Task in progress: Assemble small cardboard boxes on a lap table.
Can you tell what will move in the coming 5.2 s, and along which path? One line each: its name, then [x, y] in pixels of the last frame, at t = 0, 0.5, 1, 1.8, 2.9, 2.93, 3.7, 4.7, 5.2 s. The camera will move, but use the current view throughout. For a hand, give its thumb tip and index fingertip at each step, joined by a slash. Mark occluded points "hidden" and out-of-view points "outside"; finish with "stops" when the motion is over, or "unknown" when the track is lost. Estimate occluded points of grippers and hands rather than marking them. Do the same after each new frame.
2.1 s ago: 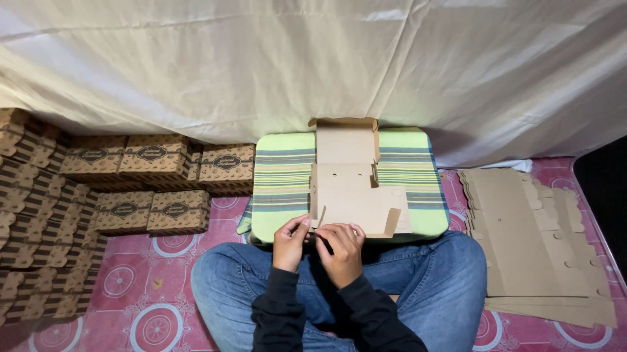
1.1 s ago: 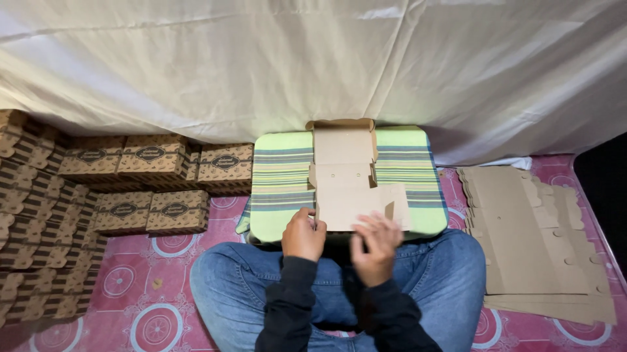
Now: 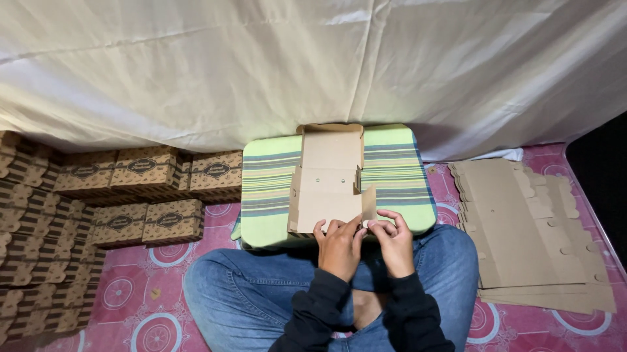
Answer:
left hand: [363, 232]/[361, 216] [366, 235]/[363, 217] [364, 238]/[364, 218] [310, 205]/[286, 190] [313, 205]/[309, 179] [313, 204]/[309, 179] [312, 192]/[312, 182] [306, 203]/[299, 190] [306, 205]/[301, 186]
right hand: [374, 225]/[379, 212] [370, 225]/[376, 214] [375, 226]/[373, 221] [379, 200]/[382, 190] [363, 193]/[359, 173] [363, 192]/[361, 174] [366, 185]/[365, 176] [364, 187]/[364, 177] [306, 198]/[307, 191]

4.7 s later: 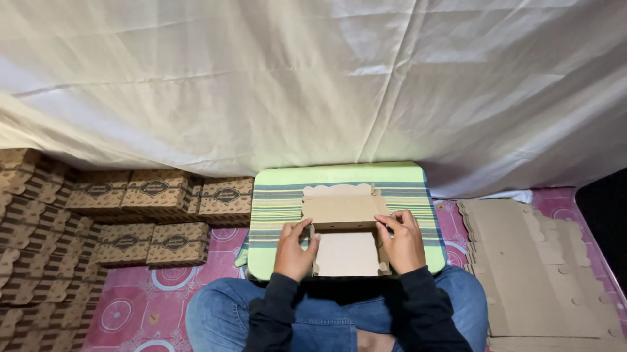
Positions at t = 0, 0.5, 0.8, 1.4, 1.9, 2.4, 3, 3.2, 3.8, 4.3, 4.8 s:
right hand: [377, 226]/[377, 216] [318, 232]/[319, 224] [319, 232]/[319, 226] [321, 236]/[319, 230] [319, 241]/[316, 233] stops

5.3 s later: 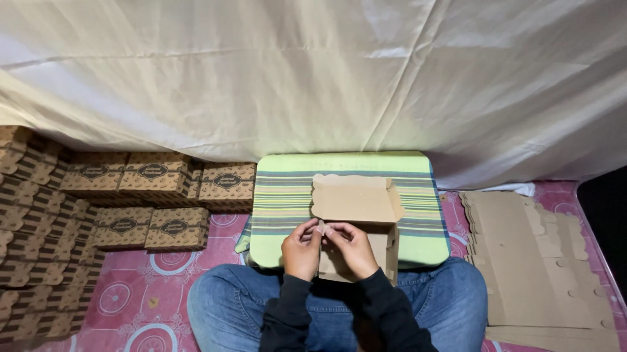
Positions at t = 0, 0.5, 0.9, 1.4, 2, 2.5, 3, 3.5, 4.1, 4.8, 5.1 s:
left hand: [320, 229]/[318, 220] [320, 228]/[317, 226] [371, 229]/[359, 223] [388, 229]/[386, 224] [386, 232]/[382, 224] [384, 234]/[382, 225] [307, 193]/[294, 186] [313, 194]/[310, 167] [315, 191]/[315, 185] [329, 196]/[329, 194] [332, 198]/[333, 193]
right hand: [330, 231]/[325, 229] [342, 232]/[342, 226] [395, 239]/[401, 231] [400, 234]/[394, 233] [401, 232]/[395, 229] [388, 234]/[390, 228] [394, 236]/[399, 233] [370, 202]/[375, 196] [335, 187]/[336, 181] [341, 200]/[338, 195] [341, 201]/[340, 196]

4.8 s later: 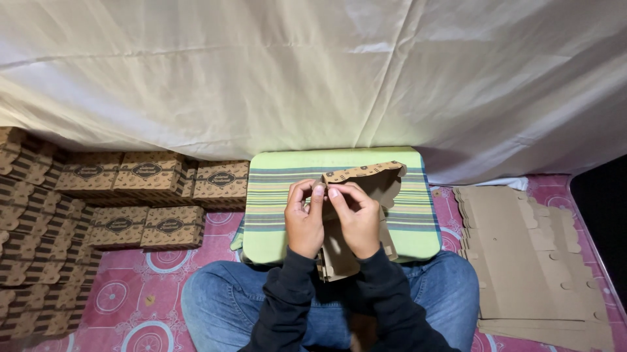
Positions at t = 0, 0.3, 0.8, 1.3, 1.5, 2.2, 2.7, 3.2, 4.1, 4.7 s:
brown patterned cardboard box: [357, 219] [357, 218] [359, 214] [365, 215] [357, 215] [348, 220] [340, 221] stops
left hand: [320, 188]/[320, 187] [323, 191]/[324, 186] [327, 192]/[326, 179] [334, 190]/[331, 176] [316, 185]/[313, 170] [308, 197]/[294, 183] [376, 209]/[372, 199] [372, 210]/[374, 201] [371, 204]/[367, 201] [371, 207]/[374, 206]
right hand: [332, 192]/[329, 188] [332, 193]/[331, 189] [339, 188]/[339, 187] [339, 186]/[339, 184] [335, 194]/[331, 183] [399, 201]/[401, 195] [386, 206]/[386, 200] [385, 208]/[383, 201] stops

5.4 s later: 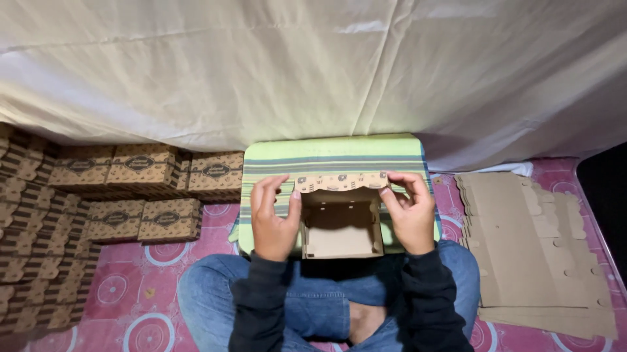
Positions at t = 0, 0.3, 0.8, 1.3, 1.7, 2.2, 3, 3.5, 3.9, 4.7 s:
brown patterned cardboard box: [341, 214] [340, 215] [341, 227] [339, 216] stops
left hand: [291, 194]/[286, 181] [299, 197]/[295, 178] [300, 215]/[297, 197] [304, 237]/[301, 221] [307, 247]/[304, 225] [305, 239]/[299, 223] [303, 237]/[294, 217] [300, 232]/[296, 223] stops
right hand: [383, 189]/[391, 177] [382, 193]/[388, 177] [385, 215]/[387, 194] [381, 236]/[379, 219] [380, 245]/[375, 225] [375, 243]/[372, 225] [372, 245]/[369, 226] [373, 246]/[369, 229] stops

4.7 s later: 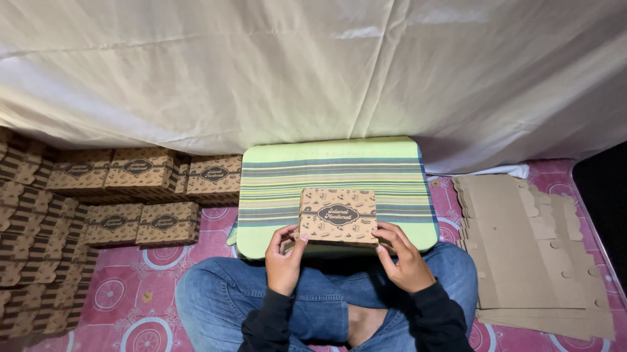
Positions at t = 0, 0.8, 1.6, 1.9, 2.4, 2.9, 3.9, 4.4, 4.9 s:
right hand: [378, 249]/[374, 232] [383, 244]/[377, 227] [374, 246]/[373, 228] [379, 242]/[381, 227] [384, 236]/[386, 224] [386, 238]/[382, 220] [383, 242]/[381, 225] [384, 240]/[383, 226] [392, 230]/[380, 226]

